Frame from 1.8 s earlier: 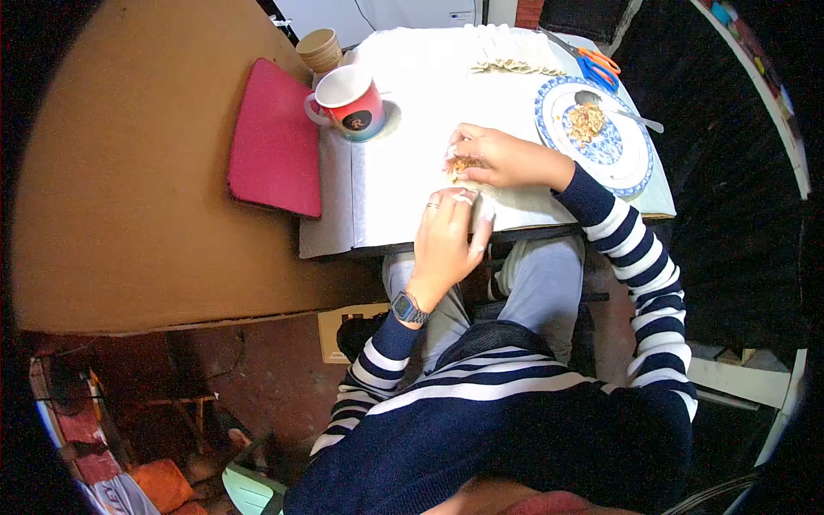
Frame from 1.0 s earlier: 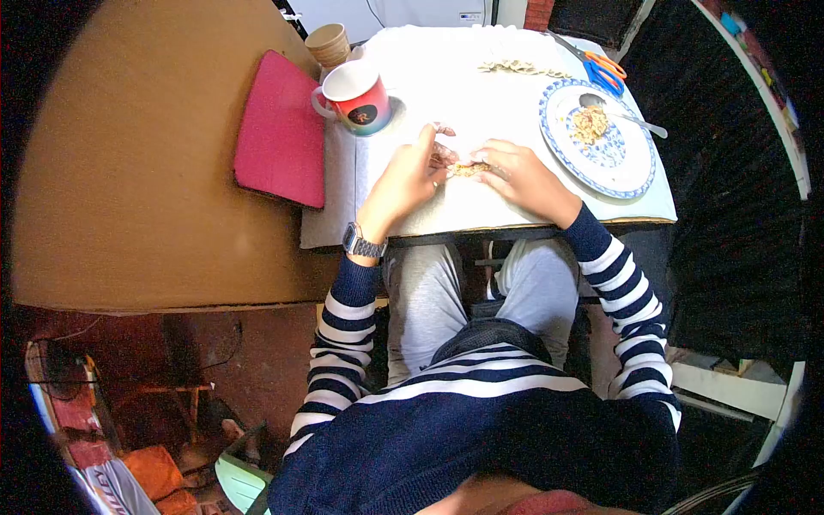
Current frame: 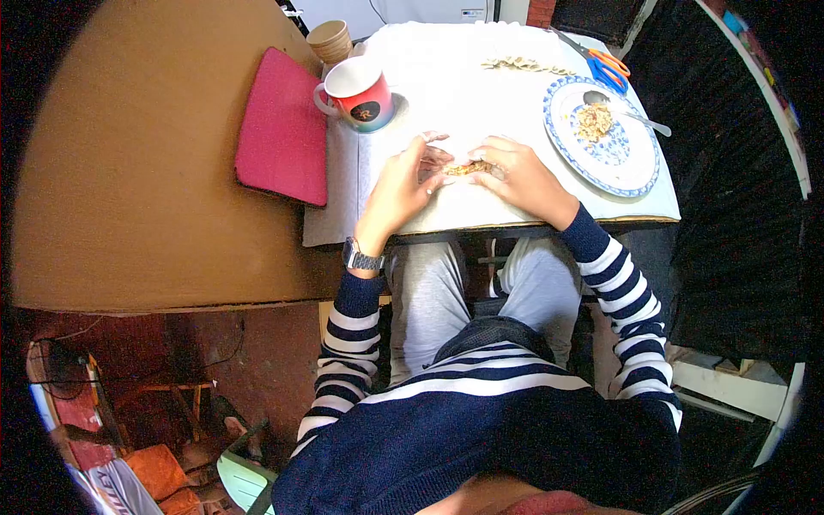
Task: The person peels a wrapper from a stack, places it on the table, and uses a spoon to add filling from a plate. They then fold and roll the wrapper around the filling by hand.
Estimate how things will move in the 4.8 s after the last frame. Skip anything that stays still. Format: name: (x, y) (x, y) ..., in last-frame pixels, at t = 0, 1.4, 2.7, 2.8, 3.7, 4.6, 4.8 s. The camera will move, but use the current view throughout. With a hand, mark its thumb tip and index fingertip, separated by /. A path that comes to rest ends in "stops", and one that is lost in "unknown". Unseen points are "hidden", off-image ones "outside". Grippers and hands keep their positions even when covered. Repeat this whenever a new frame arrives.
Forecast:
left hand: (446, 178)/(446, 136) (449, 178)/(444, 136) (470, 175)/(471, 136) (472, 176)/(471, 134) (482, 174)/(489, 135) (471, 173)/(473, 133) (458, 176)/(460, 134)
right hand: (473, 177)/(470, 160) (478, 171)/(477, 158) (494, 177)/(490, 158) (500, 178)/(496, 157) (502, 177)/(498, 159) (510, 172)/(505, 156) (502, 173)/(499, 159)

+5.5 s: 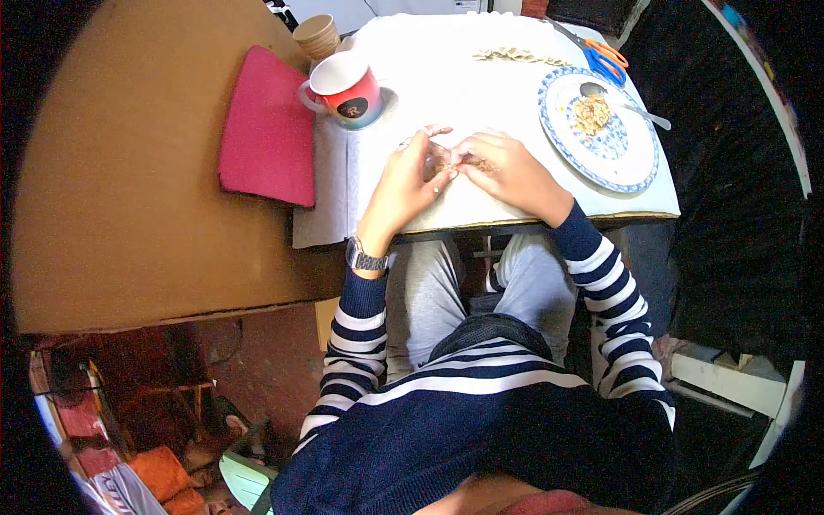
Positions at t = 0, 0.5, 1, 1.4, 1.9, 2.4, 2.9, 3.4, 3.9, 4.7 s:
left hand: (451, 171)/(447, 129) (460, 170)/(457, 126) (455, 171)/(452, 126) (451, 174)/(450, 129) (435, 172)/(436, 131) (417, 179)/(416, 137) (423, 176)/(423, 135) (421, 173)/(418, 132) (421, 177)/(421, 136) (428, 173)/(428, 134)
right hand: (465, 170)/(463, 159) (474, 165)/(471, 157) (480, 166)/(479, 148) (481, 169)/(477, 156) (485, 170)/(480, 155) (450, 175)/(448, 160) (450, 172)/(445, 160) (452, 172)/(452, 160) (441, 172)/(443, 161) (450, 165)/(453, 156)

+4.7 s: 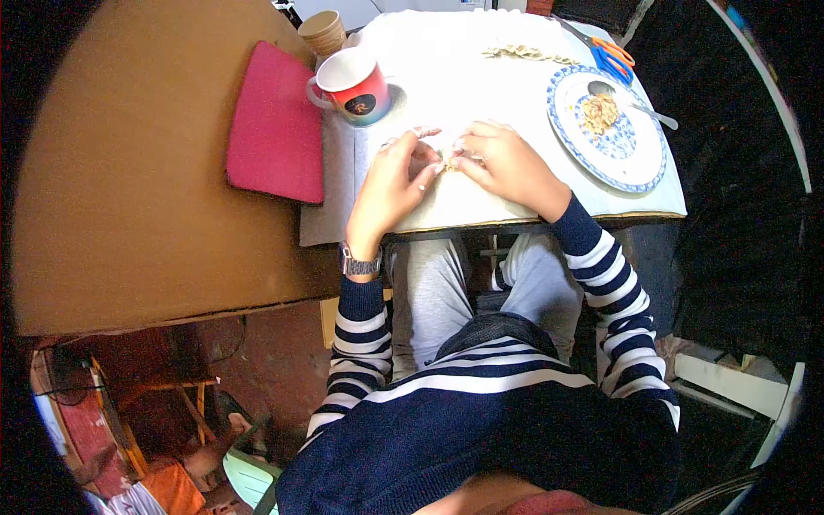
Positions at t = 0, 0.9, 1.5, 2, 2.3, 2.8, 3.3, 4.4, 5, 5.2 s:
white wrapper with filling: (453, 165) (460, 164) (474, 165) stops
left hand: (438, 171)/(437, 131) (429, 168)/(432, 132) (428, 163)/(426, 123) (425, 166)/(414, 123) stops
right hand: (459, 163)/(463, 154) (467, 167)/(462, 152) (542, 145)/(536, 131) (601, 128)/(593, 107) (599, 132)/(591, 112) (619, 139)/(608, 116) (615, 144)/(604, 122) (595, 125)/(584, 110) (608, 147)/(593, 133) (607, 154)/(596, 135)

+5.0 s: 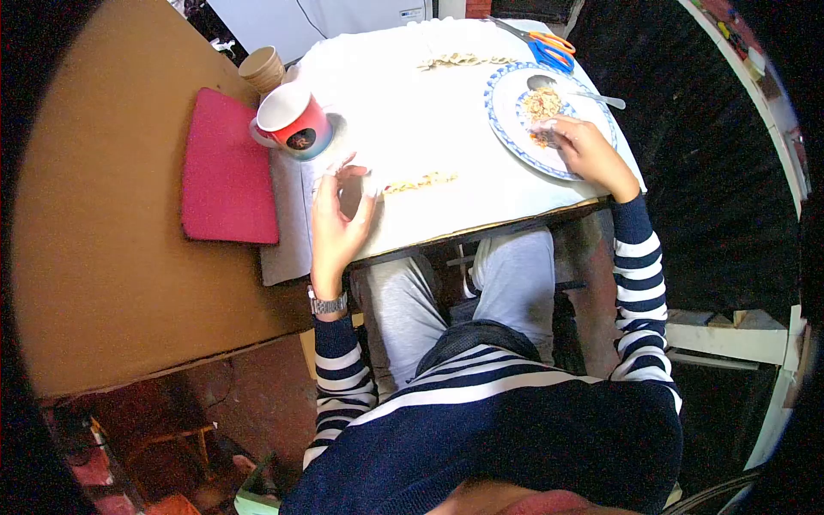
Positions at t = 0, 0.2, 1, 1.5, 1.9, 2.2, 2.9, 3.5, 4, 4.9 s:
white wrapper with filling: (420, 182) (420, 182) (420, 182) (420, 182) (420, 182) (420, 182) (406, 182) (401, 185) (398, 188) (419, 181)
pinch of brown filling: (538, 136) (539, 137) (529, 135) (526, 116) (407, 161) (387, 190) hidden hidden hidden hidden
left hand: (368, 194)/(352, 153) (368, 194)/(352, 154) (369, 195)/(353, 157) (360, 193)/(350, 158) (368, 197)/(362, 170) (373, 198)/(372, 179) (384, 198)/(377, 181) (382, 199)/(378, 182) (384, 198)/(379, 186) (377, 193)/(368, 171)
right hand: (554, 140)/(537, 129) (553, 148)/(540, 131) (535, 141)/(531, 131) (532, 117)/(526, 111) (415, 163)/(411, 156) (396, 188)/(388, 182) (401, 193)/(396, 177) (410, 188)/(407, 176) (408, 191)/(410, 181) (484, 187)/(479, 172)

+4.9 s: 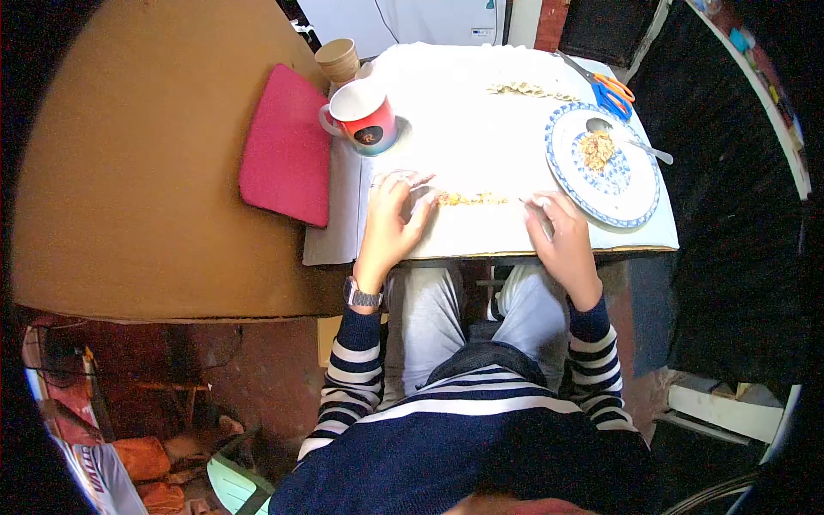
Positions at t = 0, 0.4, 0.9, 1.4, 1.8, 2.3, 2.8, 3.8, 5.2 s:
white wrapper with filling: (472, 198) (493, 201) (499, 194) (498, 194) (494, 191) (485, 191) (462, 195) (455, 197) (517, 196)
left hand: (432, 201)/(428, 179) (467, 207)/(474, 178) (484, 205)/(486, 160) (485, 204)/(495, 163) (471, 205)/(480, 163) (457, 204)/(463, 158) (437, 209)/(439, 160) (441, 199)/(443, 160) (498, 205)/(504, 186)
right hand: (531, 216)/(530, 201) (524, 216)/(524, 198) (505, 208)/(506, 192) (511, 208)/(510, 194) (503, 206)/(502, 187) (509, 202)/(508, 187) (460, 205)/(461, 189) (462, 200)/(462, 193) (529, 209)/(527, 192)

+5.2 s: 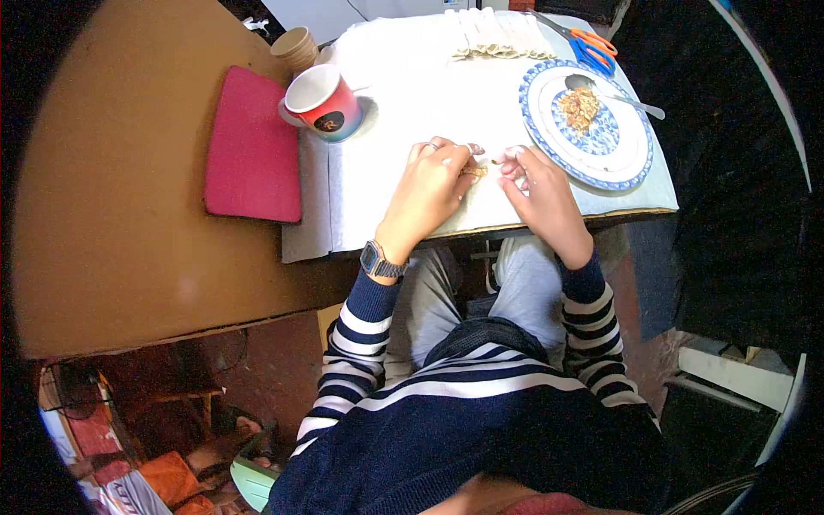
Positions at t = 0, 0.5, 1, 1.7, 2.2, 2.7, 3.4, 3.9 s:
left hand: (473, 177)/(477, 156) (467, 177)/(472, 149) (461, 174)/(462, 147) (465, 178)/(462, 151) (467, 182)/(463, 156) (469, 184)/(467, 163) (469, 182)/(463, 158) (464, 181)/(459, 154)
right hand: (507, 178)/(503, 160) (504, 168)/(507, 164) (491, 167)/(496, 161) (487, 170)/(492, 159) (493, 171)/(496, 160) (498, 182)/(499, 166) (504, 170)/(504, 163) (496, 164)/(500, 158)

